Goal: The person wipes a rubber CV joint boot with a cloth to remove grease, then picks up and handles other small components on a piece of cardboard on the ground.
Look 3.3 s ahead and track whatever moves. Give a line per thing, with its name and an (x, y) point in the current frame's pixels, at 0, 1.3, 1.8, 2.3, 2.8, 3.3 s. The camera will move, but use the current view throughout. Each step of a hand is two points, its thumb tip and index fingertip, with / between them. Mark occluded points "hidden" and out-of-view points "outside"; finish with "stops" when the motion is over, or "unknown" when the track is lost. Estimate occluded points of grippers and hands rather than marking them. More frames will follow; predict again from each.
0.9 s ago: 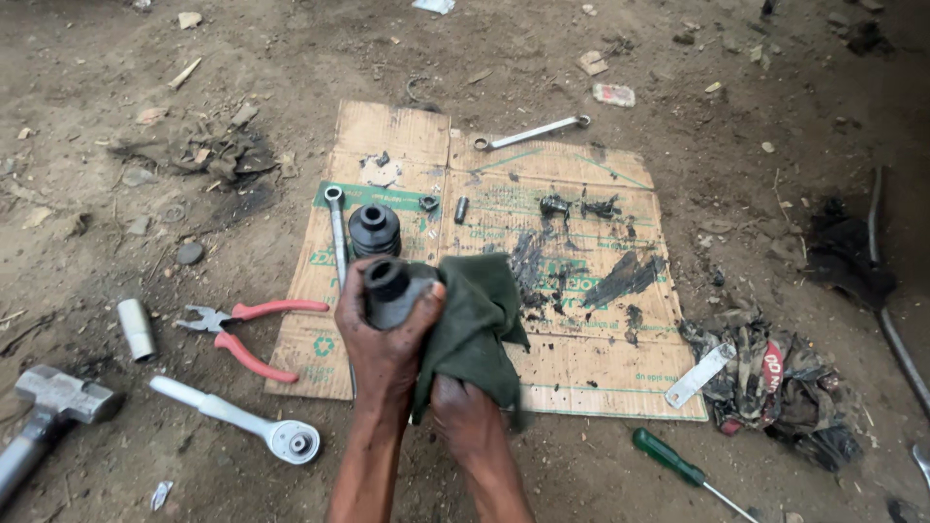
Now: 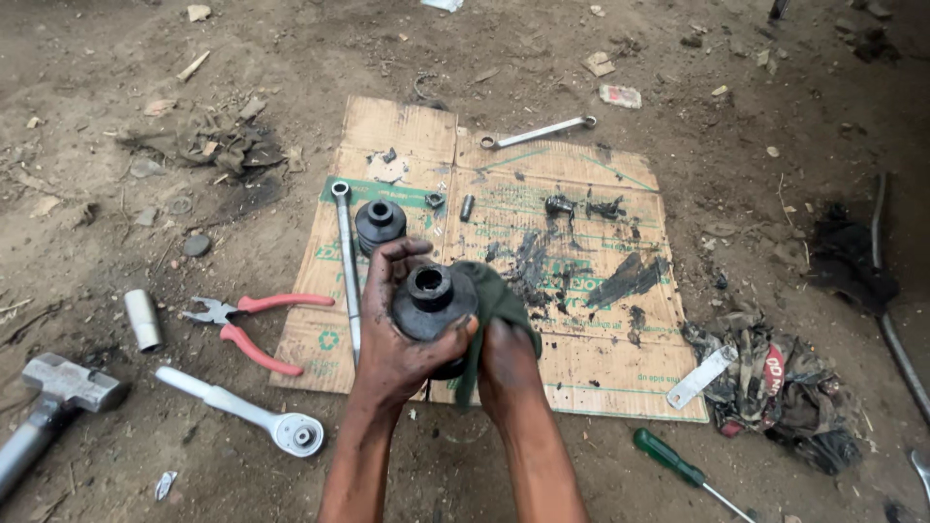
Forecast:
black rubber CV joint boot: (433, 305) (428, 285) (439, 297) (433, 290) (434, 309) (416, 316)
dark green cloth: (497, 312) (481, 344) (497, 322) (507, 347) (488, 340) (485, 351)
left hand: (473, 323)/(427, 247) (462, 274)/(435, 269) (466, 284)/(441, 277) (481, 276)/(424, 257) (465, 305)/(438, 290) (445, 303)/(424, 278)
right hand: (475, 302)/(459, 282) (451, 359)/(455, 316) (479, 297)/(464, 288) (470, 351)/(471, 316) (464, 344)/(457, 334) (470, 364)/(457, 331)

